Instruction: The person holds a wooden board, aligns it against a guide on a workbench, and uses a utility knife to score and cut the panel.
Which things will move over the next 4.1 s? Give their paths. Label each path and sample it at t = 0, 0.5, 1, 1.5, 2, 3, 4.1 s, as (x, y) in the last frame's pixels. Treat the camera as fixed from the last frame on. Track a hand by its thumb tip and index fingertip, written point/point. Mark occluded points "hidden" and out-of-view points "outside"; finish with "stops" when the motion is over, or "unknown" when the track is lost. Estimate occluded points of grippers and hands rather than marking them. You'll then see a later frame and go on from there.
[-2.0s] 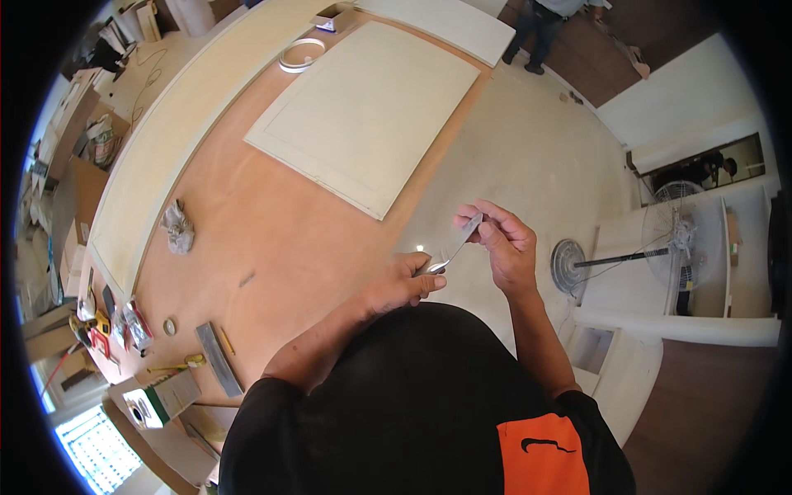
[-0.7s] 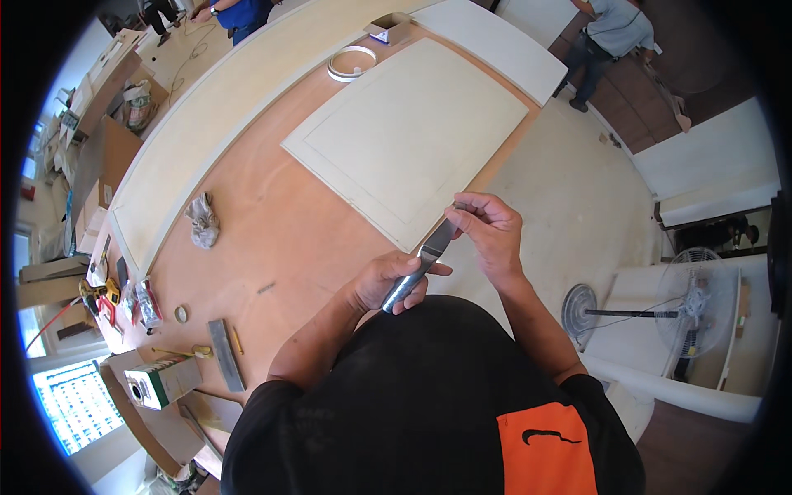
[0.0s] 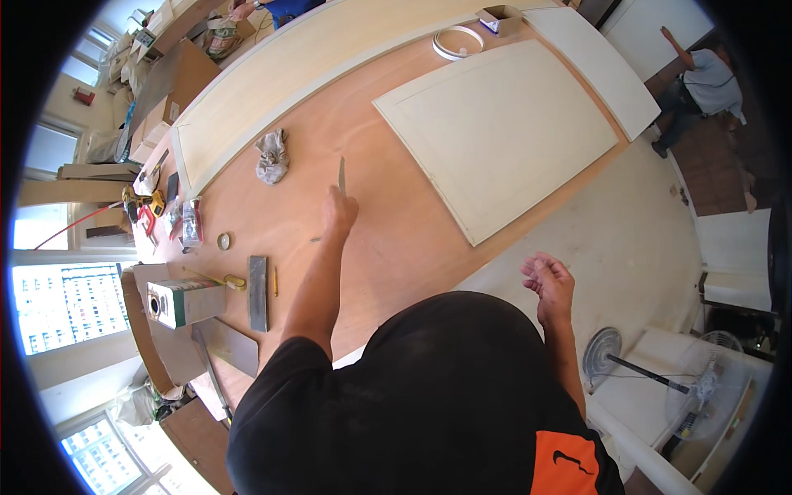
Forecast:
silver metal knife: (342, 186) (328, 162) (329, 197) stops
left hand: (347, 191)/(340, 191) (332, 167)/(327, 168) (370, 206)/(352, 192) (465, 304)/(466, 297) (489, 280)/(483, 270) (533, 229)/(531, 228) (574, 285)/(574, 277)
right hand: (539, 258)/(535, 251) (539, 272)/(535, 266) (531, 291)/(527, 285) (527, 354)/(522, 350) (482, 401)/(475, 409) (565, 408)/(563, 416) outside

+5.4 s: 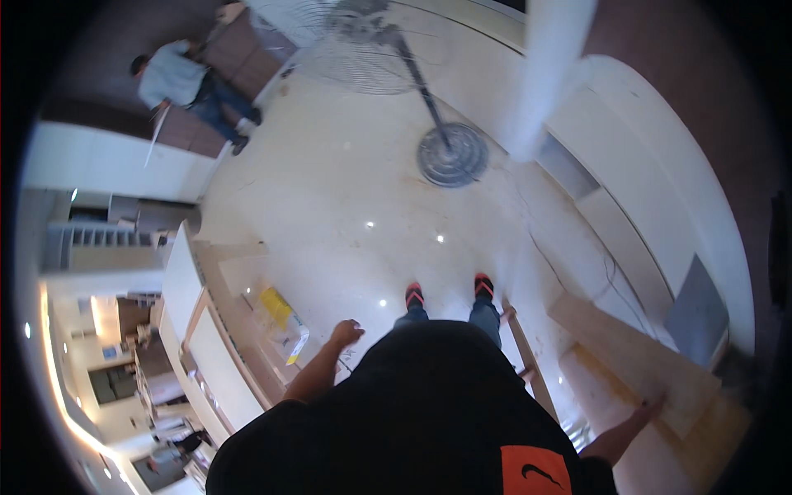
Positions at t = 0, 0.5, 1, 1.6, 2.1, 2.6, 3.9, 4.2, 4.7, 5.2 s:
long wooden board: (631, 355) (496, 245) (276, 229) (206, 285) (257, 366) (294, 374) (275, 369) (267, 374) (267, 401) (269, 397)
left hand: (363, 329)/(356, 324) (375, 344)/(373, 340) (295, 321)/(282, 319) (243, 359)/(256, 361) (295, 409)/(314, 406) (315, 411)/(330, 404) (288, 404)/(296, 397) (268, 416)/(274, 418) (261, 433)/(264, 439) (265, 425)/(270, 430)
right hand: (658, 386)/(668, 383) (485, 271)/(497, 247) (236, 268)/(226, 242) (136, 270)/(140, 264) (177, 362)/(181, 357) (233, 393)/(232, 387) (240, 413)/(231, 409) (228, 416)/(230, 409) (218, 422)/(220, 413) (218, 421)/(222, 413)

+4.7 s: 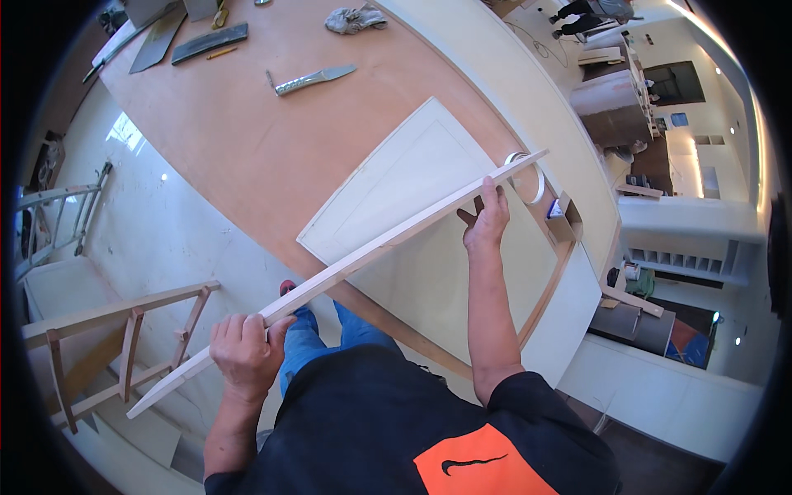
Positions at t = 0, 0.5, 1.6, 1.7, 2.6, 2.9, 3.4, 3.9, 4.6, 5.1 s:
long wooden board: (365, 256) (368, 264) (367, 278) (366, 283) (369, 275) (348, 270) (364, 267) (371, 260) (369, 265) (360, 268)
left hand: (288, 315)/(262, 329) (292, 325)/(266, 340) (299, 301)/(297, 321) (309, 309)/(307, 331) (323, 333)/(337, 345) (285, 294)/(305, 312) (307, 290)/(295, 296) (324, 281)/(313, 285) stops
right hand: (488, 176)/(490, 177) (492, 168)/(487, 172) (386, 279)/(373, 297) (384, 272)/(373, 295) (422, 175)/(432, 192) (403, 147)/(448, 136) (423, 151)/(464, 146) (431, 154)/(468, 148) (431, 154)/(468, 148) unknown

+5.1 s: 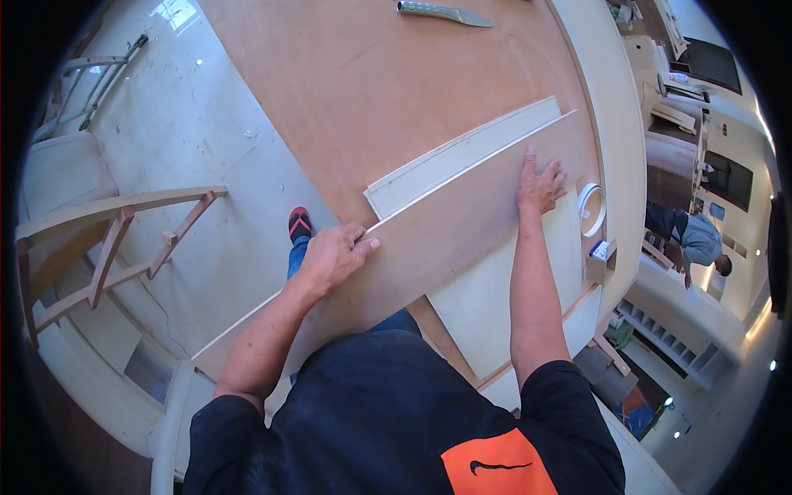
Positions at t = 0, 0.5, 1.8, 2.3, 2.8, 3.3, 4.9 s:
silver metal knife: (445, 12) (445, 12) (445, 12) (445, 12) (447, 12) (513, 116) (526, 131)
long wooden board: (418, 245) (418, 245) (425, 235) (416, 239) (419, 234) (427, 230) hidden
left hand: (373, 240)/(356, 242) (372, 239)/(355, 242) (370, 240)/(354, 239) (369, 233)/(353, 232) (437, 20)/(430, 7) (514, 115)/(505, 111) (517, 138)/(537, 117)

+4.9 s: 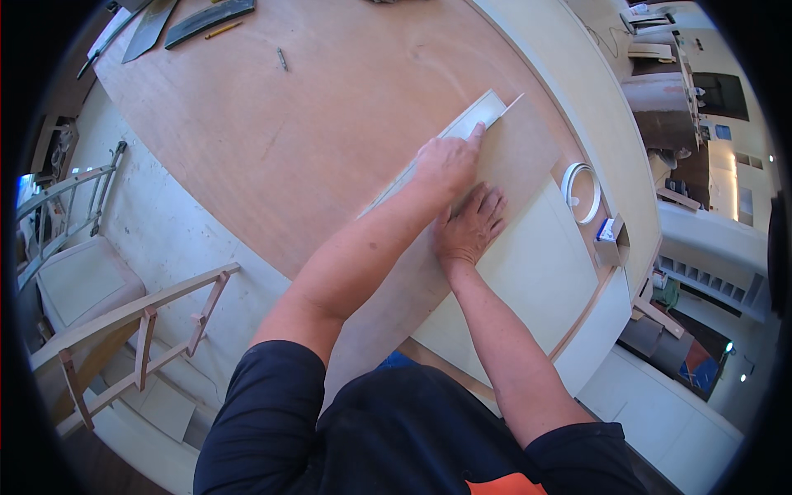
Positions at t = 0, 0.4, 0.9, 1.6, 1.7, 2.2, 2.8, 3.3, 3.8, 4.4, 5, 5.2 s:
silver metal knife: (470, 141) (471, 140) (450, 163) (476, 133) (477, 132) (479, 129) (481, 131) (462, 149) (400, 213) (362, 247) (370, 236) (363, 224)
long wooden board: hidden (407, 278) (401, 290) (402, 277) (403, 275) (404, 274) (406, 280) (399, 280) (391, 286) (395, 284) (398, 281) (404, 272)
left hand: (462, 153)/(478, 121) (465, 150)/(478, 121) (442, 189)/(455, 148) (470, 144)/(482, 115) (472, 140)/(484, 112) (475, 137)/(483, 115) (476, 138)/(487, 114) (455, 161)/(470, 129) (415, 196)/(418, 164) (363, 223)/(393, 187) (373, 224)/(390, 178) (367, 217)/(368, 185)

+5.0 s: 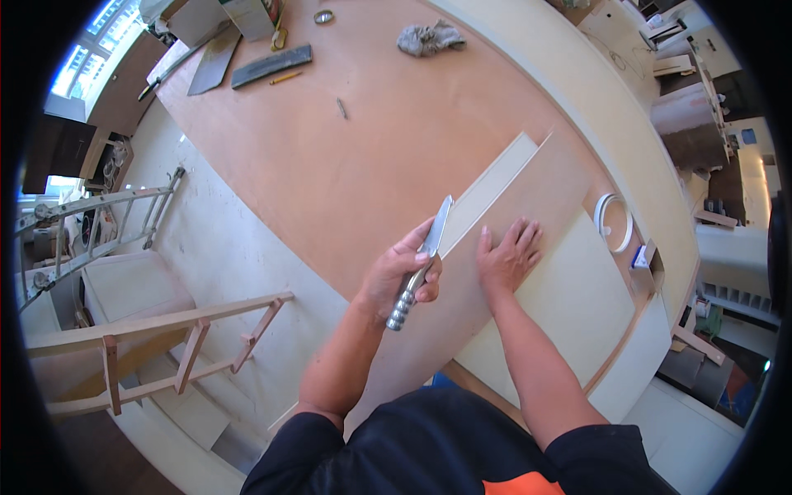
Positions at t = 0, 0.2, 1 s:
silver metal knife: (422, 262) (416, 253) (440, 227)
left hand: (425, 251)/(439, 213) (420, 246)/(420, 220) (449, 228)/(430, 189)

